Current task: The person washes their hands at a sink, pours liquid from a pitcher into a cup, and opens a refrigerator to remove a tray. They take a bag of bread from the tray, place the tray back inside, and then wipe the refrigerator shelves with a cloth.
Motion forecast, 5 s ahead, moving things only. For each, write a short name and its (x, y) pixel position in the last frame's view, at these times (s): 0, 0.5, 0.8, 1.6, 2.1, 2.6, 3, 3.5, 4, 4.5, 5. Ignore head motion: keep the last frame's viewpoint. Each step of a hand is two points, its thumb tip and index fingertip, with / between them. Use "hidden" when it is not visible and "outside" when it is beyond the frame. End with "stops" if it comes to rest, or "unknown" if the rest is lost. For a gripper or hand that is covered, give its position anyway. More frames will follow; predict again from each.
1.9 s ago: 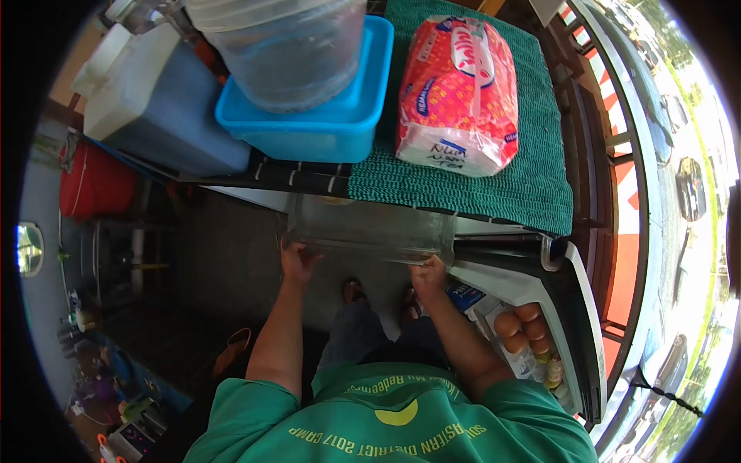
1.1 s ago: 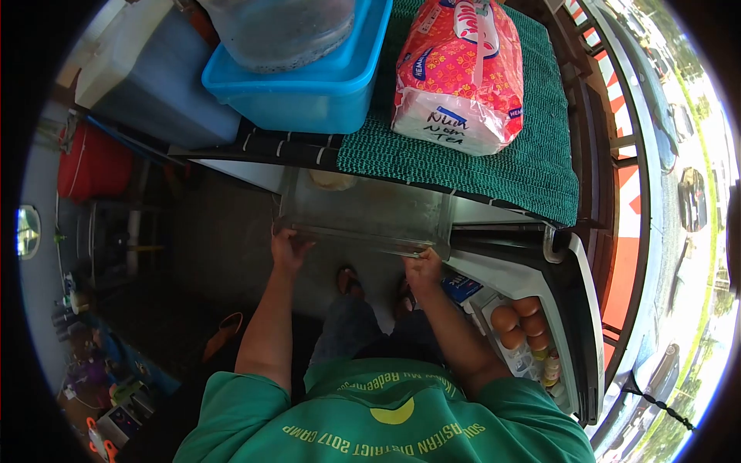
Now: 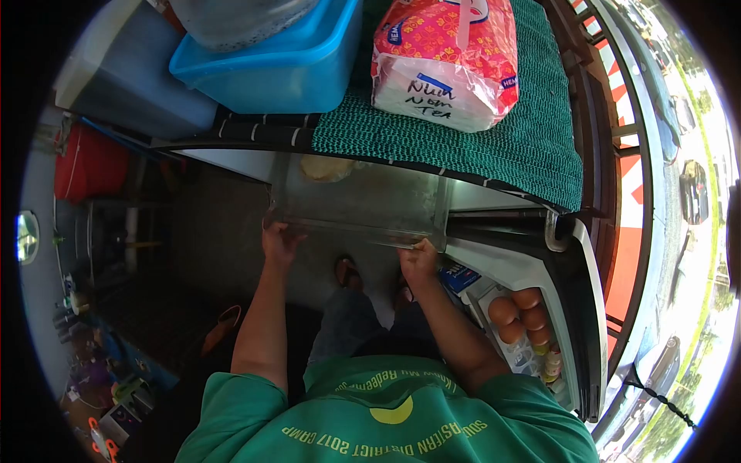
clear plastic tray: (360, 193) (361, 194) (361, 195) (360, 201) (360, 204) (359, 211) (358, 215) (359, 220) (358, 227) (357, 231) (355, 235)
bread in a clear plastic bag: (326, 168) (326, 166) (326, 168) (330, 172) (330, 176) (327, 184) (327, 188) (329, 196) (326, 204) (325, 208) (326, 214)
left hand: (285, 222)/(279, 205) (282, 221)/(282, 209) (282, 224)/(283, 214) (281, 231)/(274, 211) (282, 236)/(274, 215) (281, 243)/(271, 223) (280, 247)/(271, 226) (280, 253)/(270, 232) (281, 263)/(270, 242) (281, 269)/(269, 248) (282, 276)/(270, 256)
right hand: (415, 242)/(415, 232) (414, 244)/(414, 237) (414, 245)/(414, 236) (414, 252)/(411, 240) (414, 254)/(413, 241) (413, 258)/(410, 242) (413, 261)/(409, 243) (413, 266)/(410, 247) (416, 270)/(410, 251) (416, 273)/(410, 254) (415, 276)/(409, 255)

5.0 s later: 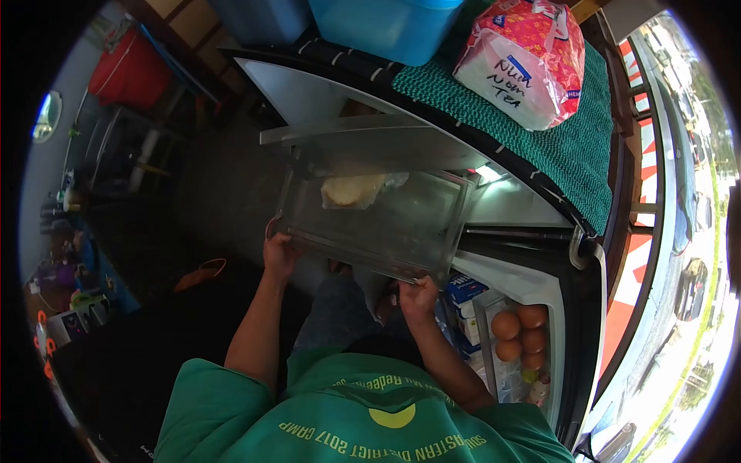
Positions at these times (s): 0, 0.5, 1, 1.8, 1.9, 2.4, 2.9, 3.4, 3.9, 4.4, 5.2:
clear plastic tray: (373, 218) (367, 224) (359, 227) (331, 230) (328, 232) (307, 236) (278, 241) (254, 240) (224, 232) (187, 217) (154, 198)
bread in a clear plastic bag: (352, 189) (348, 196) (342, 203) (323, 212) (319, 213) (299, 219) (287, 224) (260, 220) (232, 214) (192, 201) (157, 194)
left hand: (287, 235)/(281, 212) (284, 248)/(276, 225) (278, 258)/(270, 236) (267, 279)/(258, 258) (264, 280)/(255, 261) (255, 291)/(245, 273) (239, 301)/(229, 284) (225, 305)/(215, 292) (202, 304)/(193, 291) (172, 293)/(167, 283) (144, 274)/(144, 262)
right hand: (418, 277)/(418, 255) (416, 280)/(414, 262) (413, 282)/(410, 264) (398, 281)/(392, 265) (394, 280)/(387, 264) (380, 279)/(372, 263) (351, 270)/(345, 255) (328, 254)/(321, 242) (294, 236)/(286, 227) (256, 211)/(253, 206) (216, 181)/(210, 179)

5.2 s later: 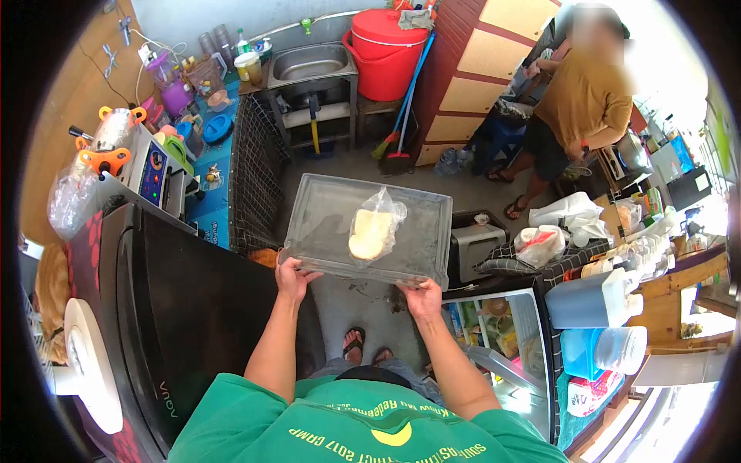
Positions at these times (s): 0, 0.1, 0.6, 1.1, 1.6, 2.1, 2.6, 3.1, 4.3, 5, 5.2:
clear plastic tray: (367, 229) (366, 225) (373, 202) (383, 174) (378, 153) (361, 139) (341, 133) (332, 118) (309, 54) (289, 57) (289, 53)
bread in a clear plastic bag: (373, 231) (372, 229) (385, 211) (400, 193) (391, 175) (369, 165) (353, 155) hidden hidden hidden (385, 6)
left hand: (297, 259)/(299, 246) (298, 256)/(301, 244) (302, 235)/(304, 224) (310, 197)/(310, 185) (309, 172)/(305, 163) (294, 162)/(301, 157) (276, 159)/(282, 155) (273, 148)/(271, 145) (273, 77)/(264, 83) (263, 66)/(249, 77) (265, 59)/(251, 71)
right hand: (422, 282)/(419, 275) (423, 277)/(420, 271) (429, 251)/(429, 246) (433, 226)/(431, 221) (427, 202)/(424, 198) (412, 184)/(411, 181) (396, 169)/(392, 168) (389, 147)/(385, 146) (356, 60)/(349, 65) (331, 58)/(326, 64) (331, 56)/(326, 62)

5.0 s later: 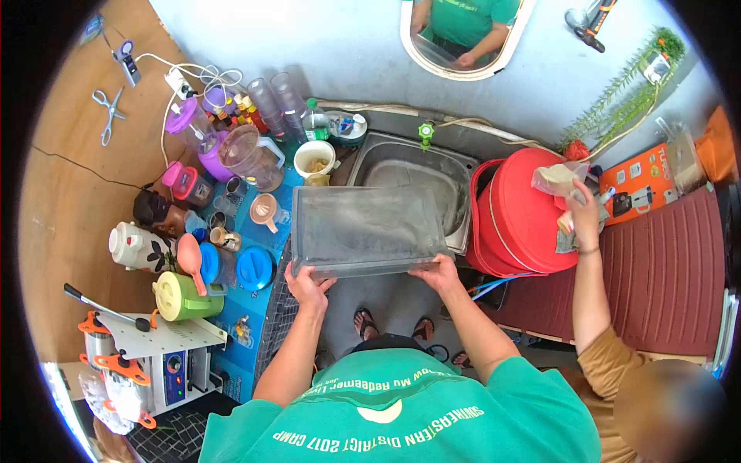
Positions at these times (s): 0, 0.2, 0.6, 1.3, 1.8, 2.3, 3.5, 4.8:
clear plastic tray: (368, 229) (370, 224) (386, 204) (420, 114) (468, 90) (395, 87) (162, 363) (185, 337)
left hand: (312, 265)/(295, 256) (316, 263)/(295, 256) (318, 236)/(290, 234) (470, 85)/(419, 49) (539, 102)/(530, 46) (387, 147)/(351, 63) (272, 448)/(231, 425) (315, 354)/(291, 361)
right hand: (434, 253)/(424, 249) (436, 243)/(427, 242) (439, 229)/(418, 227) (417, 204)/(399, 193) (397, 185)/(388, 169) (395, 180)/(380, 161) (205, 237)/(180, 231) (158, 210)/(149, 224)

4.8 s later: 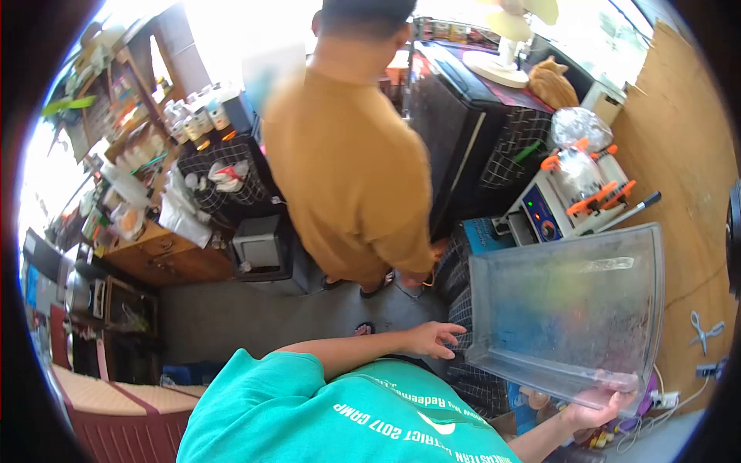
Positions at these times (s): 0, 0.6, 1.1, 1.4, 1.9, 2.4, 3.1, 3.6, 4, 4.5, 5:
clear plastic tray: (564, 310) (531, 297) (352, 207) (309, 167) (300, 201) (286, 226) (277, 230) (287, 211) (293, 199) stops
translucent grey freezer compartment door: hidden hidden hidden hidden hidden hidden hidden (259, 155) (256, 153) (287, 124) (291, 117)
black refrigerator door with shelves: hidden (286, 148) (286, 148) (286, 148) (286, 148) (286, 148) (318, 120) (327, 96) stops
left hand: (450, 353)/(463, 328) (367, 344)/(372, 327) (334, 300)/(335, 280) (342, 240)/(328, 219) (317, 225)/(300, 204) (296, 243)/(276, 234) (283, 249)/(265, 246) (299, 222)/(279, 221) (305, 201)/(289, 205) (299, 206)/(285, 204) (298, 207)/(284, 203)
right hand: (620, 396)/(624, 374) (570, 357)/(588, 330) (382, 229)/(408, 200) (321, 175)/(340, 161) (323, 173)/(344, 174) (316, 160)/(327, 157) (333, 136)/(342, 137) (260, 148)/(259, 159) (264, 145)/(257, 159) (317, 124)/(315, 131) (322, 118)/(319, 122)

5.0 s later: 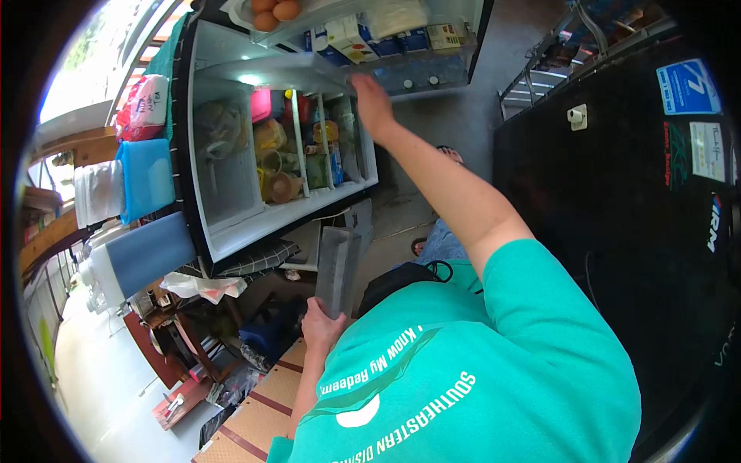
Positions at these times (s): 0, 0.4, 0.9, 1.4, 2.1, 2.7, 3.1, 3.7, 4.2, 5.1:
clear plastic tray: (337, 274) (343, 269) (335, 179) (321, 132) (310, 116) (302, 113) (301, 118) (298, 118) (297, 119) (287, 124)
translucent grey freezer compartment door: (280, 72) (235, 145) (227, 147) (225, 133) stops
left hand: (342, 312)/(320, 302) (350, 300)/(327, 287) (357, 219)/(326, 209) (264, 176)/(253, 186) (263, 185)/(248, 196) (272, 194)/(251, 197) (269, 192)/(251, 198) (267, 191)/(249, 198) (265, 186)/(243, 193) (261, 185)/(242, 195)
right hand: (355, 76)/(350, 74) (277, 205)/(270, 183) (336, 164)/(358, 142) (318, 145)/(345, 118) (311, 114)/(332, 101) (308, 103)/(324, 98) (307, 104)/(325, 99) (309, 99)/(321, 97) (305, 108)/(320, 100) (292, 104)/(301, 104)

